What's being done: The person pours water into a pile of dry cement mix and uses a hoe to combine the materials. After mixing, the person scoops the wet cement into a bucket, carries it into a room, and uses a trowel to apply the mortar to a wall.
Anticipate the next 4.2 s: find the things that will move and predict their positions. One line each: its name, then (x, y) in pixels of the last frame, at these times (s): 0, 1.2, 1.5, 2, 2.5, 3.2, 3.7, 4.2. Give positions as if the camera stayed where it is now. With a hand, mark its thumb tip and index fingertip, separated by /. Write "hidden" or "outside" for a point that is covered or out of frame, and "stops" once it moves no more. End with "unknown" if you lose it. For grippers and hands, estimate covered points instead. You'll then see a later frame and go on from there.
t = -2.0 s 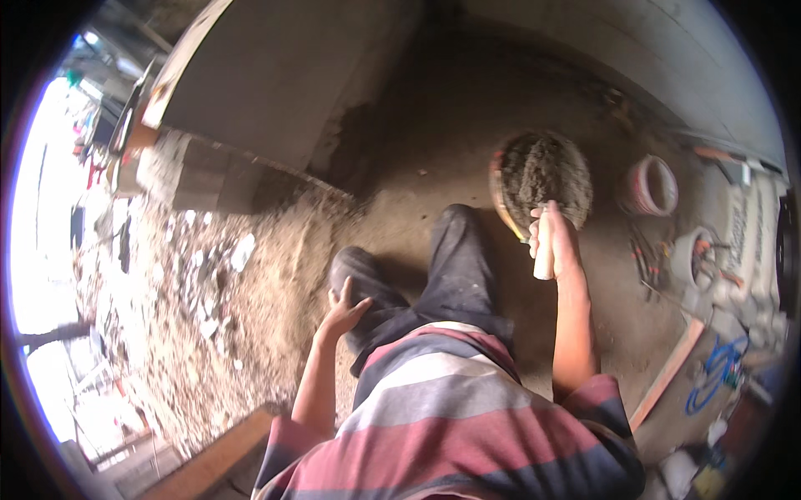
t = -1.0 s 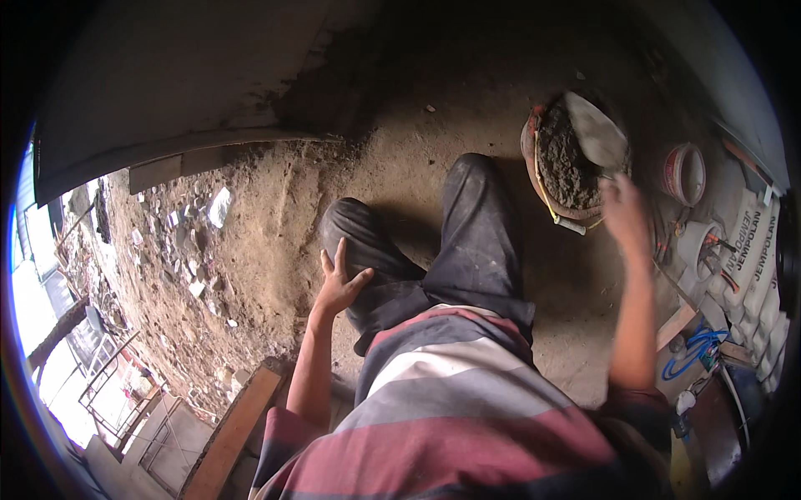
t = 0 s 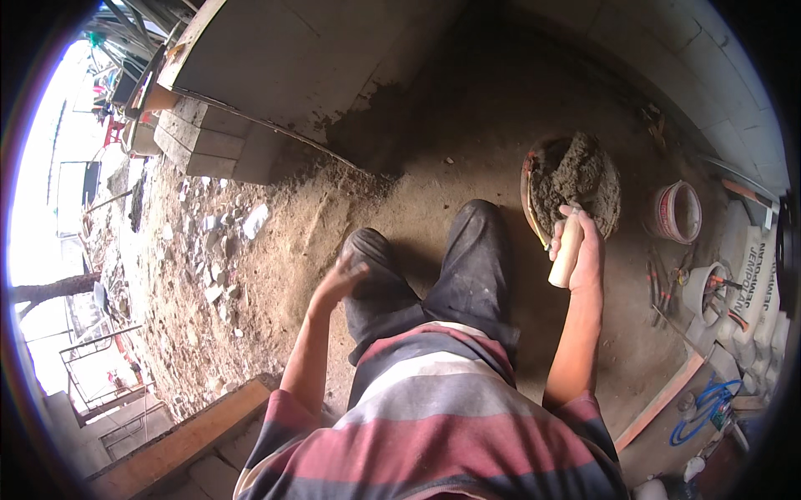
wooden-handled trowel: (574, 200) (619, 193) (593, 208) (603, 181) (610, 200) (580, 197) (591, 104) (548, 171)
left hand: (366, 265)/(353, 249) (283, 284)/(273, 280) (336, 310)/(341, 310) (376, 301)/(359, 277) (377, 288)/(375, 265) (388, 280)/(380, 256) (379, 299)/(372, 271) (379, 293)/(373, 271)
right hand: (585, 208)/(563, 209) (627, 215)/(630, 219) (582, 208)/(584, 220) (597, 210)/(603, 209) (605, 202)/(610, 205) (590, 203)/(570, 211) (498, 64)/(529, 69) (550, 203)/(553, 196)

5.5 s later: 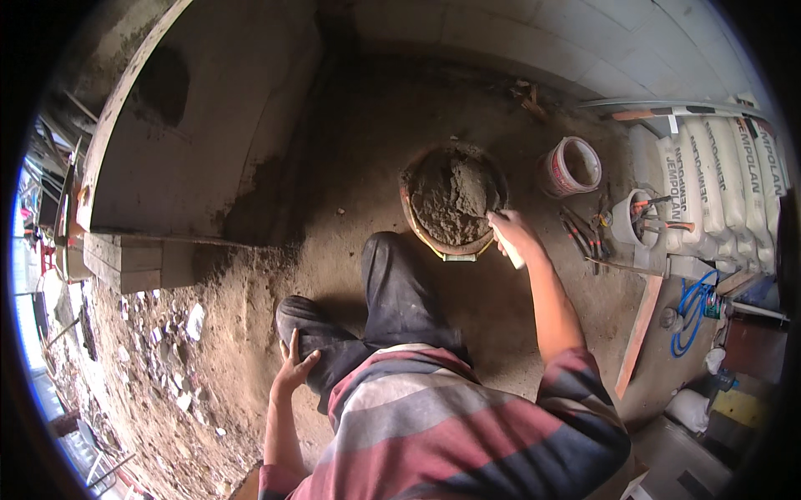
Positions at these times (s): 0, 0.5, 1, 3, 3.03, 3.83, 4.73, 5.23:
wooden-handled trowel: (483, 205) (449, 187) (190, 203) (476, 194) (472, 195) (216, 197) (479, 187) (483, 199)
left hand: (321, 357)/(295, 330) (325, 353)/(296, 327) (321, 356)/(292, 328) (316, 355)/(290, 330) (316, 354)/(289, 329) (299, 361)/(289, 345) (265, 350)/(261, 342) (299, 353)/(290, 337)
right hand: (488, 217)/(491, 228) (457, 195)/(445, 198) (193, 193)/(202, 184) (472, 204)/(477, 215) (466, 201)/(471, 214) (206, 216)/(222, 203) (494, 197)/(496, 195) (472, 202)/(478, 213)

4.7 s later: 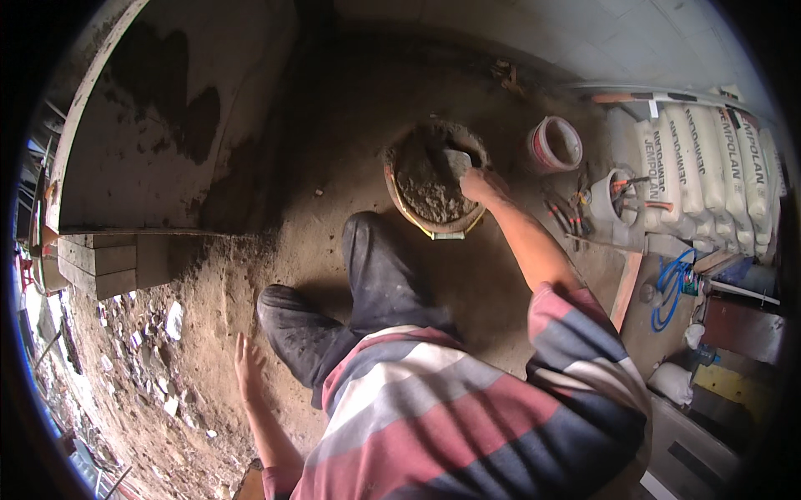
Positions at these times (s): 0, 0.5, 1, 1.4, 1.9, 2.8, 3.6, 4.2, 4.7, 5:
wooden-handled trowel: (461, 167) (465, 180) (471, 188) (438, 188) (194, 208) (463, 160) (467, 187) (447, 188) (346, 197) (162, 228)
left hand: (247, 344)/(242, 335) (283, 344)/(272, 329) (288, 335)/(271, 320) (264, 347)/(266, 339) (283, 393)/(281, 388) (272, 373)/(274, 370) (278, 340)/(279, 328) (273, 340)/(280, 330) (296, 391)/(296, 387) (302, 394)/(300, 387)
right hand: (476, 178)/(477, 176) (454, 183)/(459, 193) (464, 207)/(469, 204) (444, 188)/(430, 192) (202, 205)/(206, 201) (473, 177)/(480, 171) (467, 187)/(471, 194) (448, 193)/(443, 200) (310, 211)/(339, 198) (142, 248)/(157, 232)

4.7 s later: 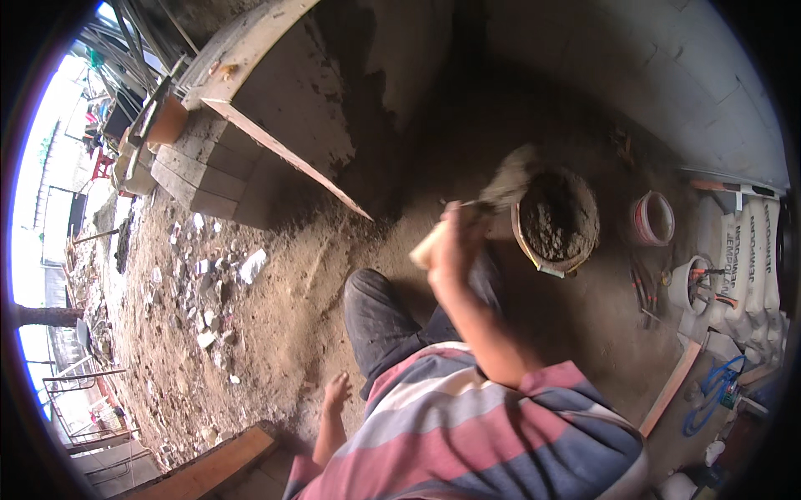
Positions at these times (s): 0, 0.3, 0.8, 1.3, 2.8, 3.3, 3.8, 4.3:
wooden-handled trowel: (486, 203) (316, 161) (586, 207) (574, 250) (574, 226) (566, 198) (327, 165) (578, 201)
left hand: (346, 371)/(346, 368) (352, 375)/(351, 369) (357, 387)/(360, 385) (375, 314)/(360, 299) (343, 352)/(337, 344) (340, 347)/(338, 342) (356, 393)/(356, 388) (340, 391)/(343, 390)
right hand: (455, 201)/(475, 203) (292, 167)/(307, 163) (594, 218)/(594, 219) (577, 245)/(574, 259) (575, 232)/(573, 245) (534, 206)/(533, 199) (315, 187)/(330, 189) (585, 215)/(586, 212)

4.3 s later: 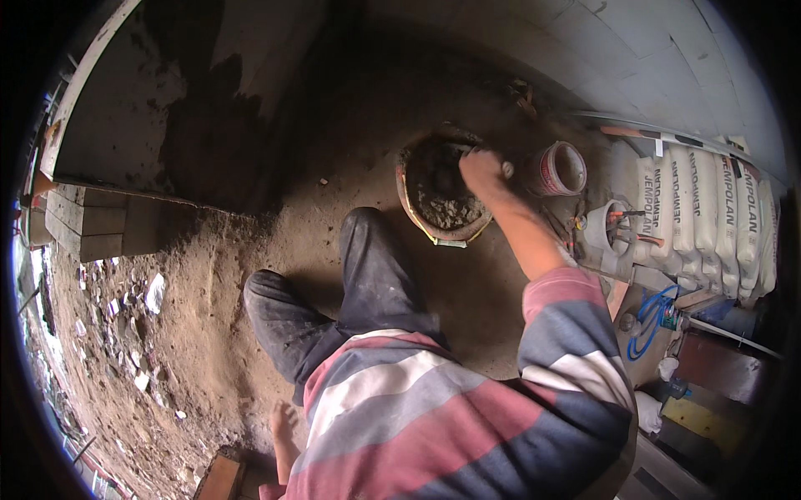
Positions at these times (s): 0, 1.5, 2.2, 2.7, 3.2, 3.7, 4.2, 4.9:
wooden-handled trowel: (466, 155) (459, 194) (451, 173) (443, 156) (470, 158) (475, 159) (470, 192) (478, 172)
left hand: (279, 401)/(282, 398) (243, 341)/(240, 334) (270, 396)/(266, 390) (315, 413)/(314, 409) (268, 383)/(269, 381) (262, 378)/(261, 376) (254, 353)/(251, 348) (241, 355)/(236, 348)
right hand: (474, 169)/(475, 165) (460, 201)/(463, 210) (181, 168)/(205, 157) (455, 181)/(462, 171) (480, 181)/(484, 175) (487, 176)/(488, 175) (472, 202)/(475, 210) (472, 187)/(453, 175)

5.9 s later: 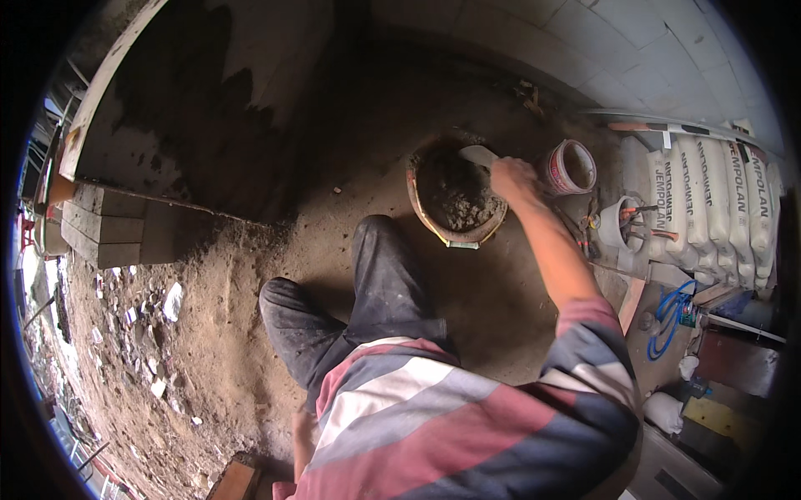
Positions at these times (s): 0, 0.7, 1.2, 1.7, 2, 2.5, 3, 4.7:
wooden-handled trowel: (483, 159) (483, 167) (476, 192) (473, 203) (475, 174) (206, 208) (511, 177) (496, 180)
left hand: (310, 401)/(310, 397) (293, 327)/(277, 309) (283, 325)/(275, 311) (287, 344)/(287, 341) (271, 371)/(268, 365) (283, 418)/(276, 413) (269, 351)/(267, 340) (302, 332)/(279, 308)
right hand: (497, 174)/(502, 171) (500, 172)/(501, 171) (482, 199)/(485, 211) (477, 206)/(467, 218) (474, 194)/(457, 179) (235, 232)/(241, 220) (528, 201)/(536, 200) (509, 182)/(512, 179)

